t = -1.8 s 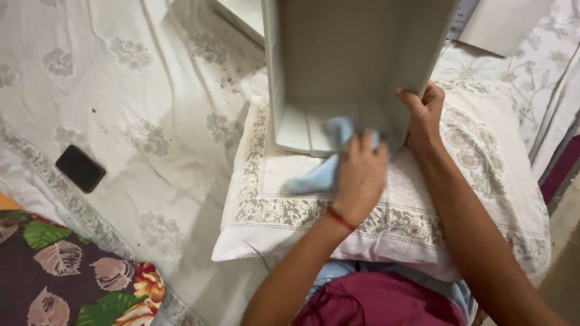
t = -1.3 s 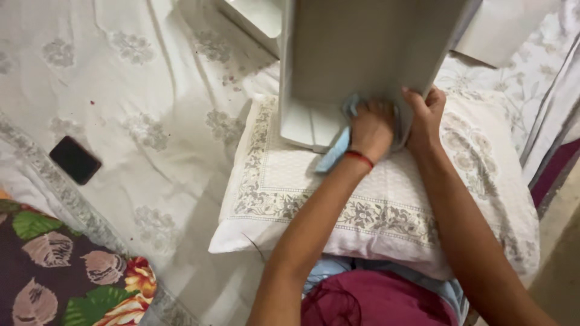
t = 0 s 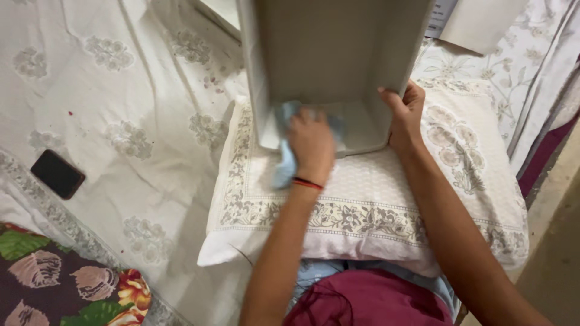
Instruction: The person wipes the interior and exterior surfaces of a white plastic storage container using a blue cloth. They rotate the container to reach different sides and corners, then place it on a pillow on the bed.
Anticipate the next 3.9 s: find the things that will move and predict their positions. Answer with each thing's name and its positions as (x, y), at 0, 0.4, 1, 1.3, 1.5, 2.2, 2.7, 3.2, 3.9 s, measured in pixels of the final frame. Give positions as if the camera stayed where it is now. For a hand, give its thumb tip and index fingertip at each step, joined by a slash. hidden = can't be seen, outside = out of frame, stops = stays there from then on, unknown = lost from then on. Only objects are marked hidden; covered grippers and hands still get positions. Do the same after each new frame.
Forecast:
large off-white plastic storage container: (331, 56) (340, 51) (355, 31) (364, 37) (302, 51) (292, 56) (291, 55) (292, 60) (287, 62)
light blue cloth: (292, 140) (348, 143) (332, 139) (281, 103) (239, 116) (245, 131) (317, 121) (247, 133) (230, 144)
left hand: (324, 125)/(321, 113) (386, 113)/(376, 104) (361, 144)/(364, 134) (299, 121)/(301, 120) (260, 134)/(260, 135) (281, 119)/(253, 110) (358, 97)/(360, 88) (278, 96)/(274, 92) (261, 103)/(245, 98)
right hand: (382, 93)/(380, 92) (393, 87)/(388, 88) (402, 81)/(392, 89) (424, 74)/(445, 81) (438, 69)/(451, 70) (382, 92)/(385, 97) (376, 95)/(386, 111) (372, 95)/(380, 108) (369, 95)/(380, 108)

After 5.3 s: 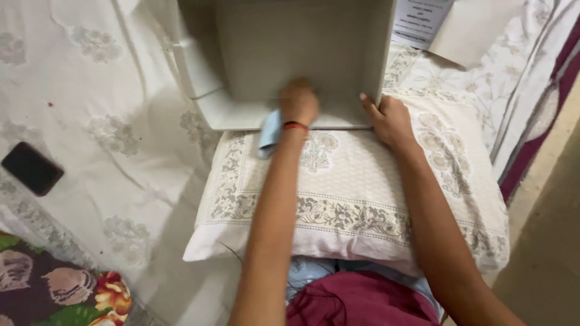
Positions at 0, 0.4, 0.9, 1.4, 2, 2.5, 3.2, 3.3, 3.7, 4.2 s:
large off-white plastic storage container: (285, 53) (288, 60) (303, 59) (305, 59) (306, 56) (346, 83) (353, 90) (343, 85) (349, 99) (338, 89)
light blue cloth: (275, 127) (239, 135) (290, 125) (268, 125) (304, 123) (310, 14) outside outside (432, 114) (243, 29)
left hand: (308, 92)/(304, 85) (270, 100)/(258, 97) (331, 102)/(323, 101) (307, 97)/(298, 94) (320, 128)/(325, 114) (328, 34)/outside outside (240, 2)/outside (508, 119)/(489, 86) (240, 6)/outside
right hand: (362, 97)/(373, 113) (366, 92)/(374, 106) (387, 90)/(396, 87) (386, 97)/(391, 86) (385, 90)/(389, 84) (433, 93)/(410, 80) (445, 89)/(417, 76) (444, 89)/(416, 78) (448, 87)/(412, 76) (444, 87)/(413, 83)

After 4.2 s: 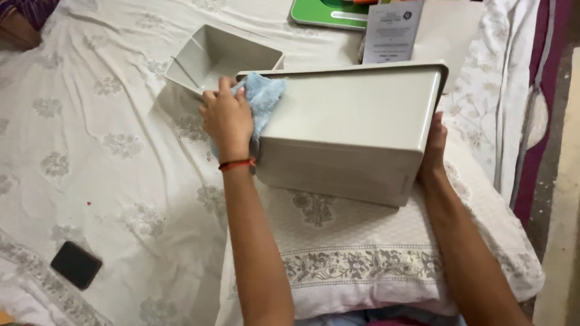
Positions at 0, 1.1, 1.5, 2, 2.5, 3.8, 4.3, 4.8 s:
large off-white plastic storage container: (344, 134) (351, 138) (352, 141) (337, 135) (354, 140) (338, 131) (329, 137) (325, 116)
light blue cloth: (254, 104) (417, 128) (266, 110) (412, 125) (325, 115) (196, 124) (309, 147) (333, 160)
left hand: (249, 89)/(239, 83) (454, 97)/(436, 78) (272, 88)/(260, 81) (445, 98)/(436, 66) (331, 87)/(316, 72) (194, 72)/(214, 75) (378, 106)/(350, 76) (381, 144)/(370, 130)
right hand: (444, 117)/(414, 117) (444, 121)/(418, 112) (438, 122)/(417, 116) (436, 125)/(415, 120) (433, 125)/(415, 123) (421, 137)/(410, 140) (415, 131)/(407, 135) (376, 156)/(383, 157)

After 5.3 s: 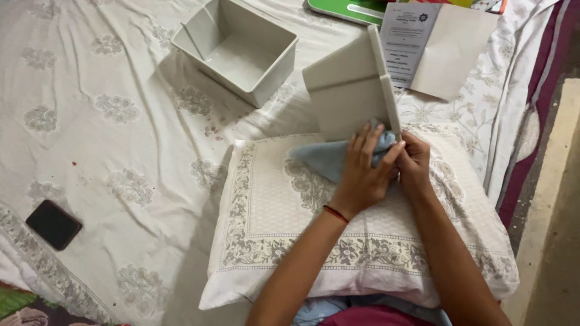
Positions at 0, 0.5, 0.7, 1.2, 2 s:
large off-white plastic storage container: (352, 95) (358, 104) (360, 105) (363, 102) (365, 103)
light blue cloth: (343, 156) (350, 98) (356, 80) (369, 112) (372, 106)
left hand: (393, 161)/(392, 137) (371, 71)/(366, 51) (368, 50)/(359, 35) (391, 100)/(392, 74) (398, 96)/(390, 71)
right hand: (391, 140)/(384, 141) (381, 149)/(380, 152) (387, 147)/(382, 149) (402, 141)/(397, 150) (401, 141)/(397, 152)

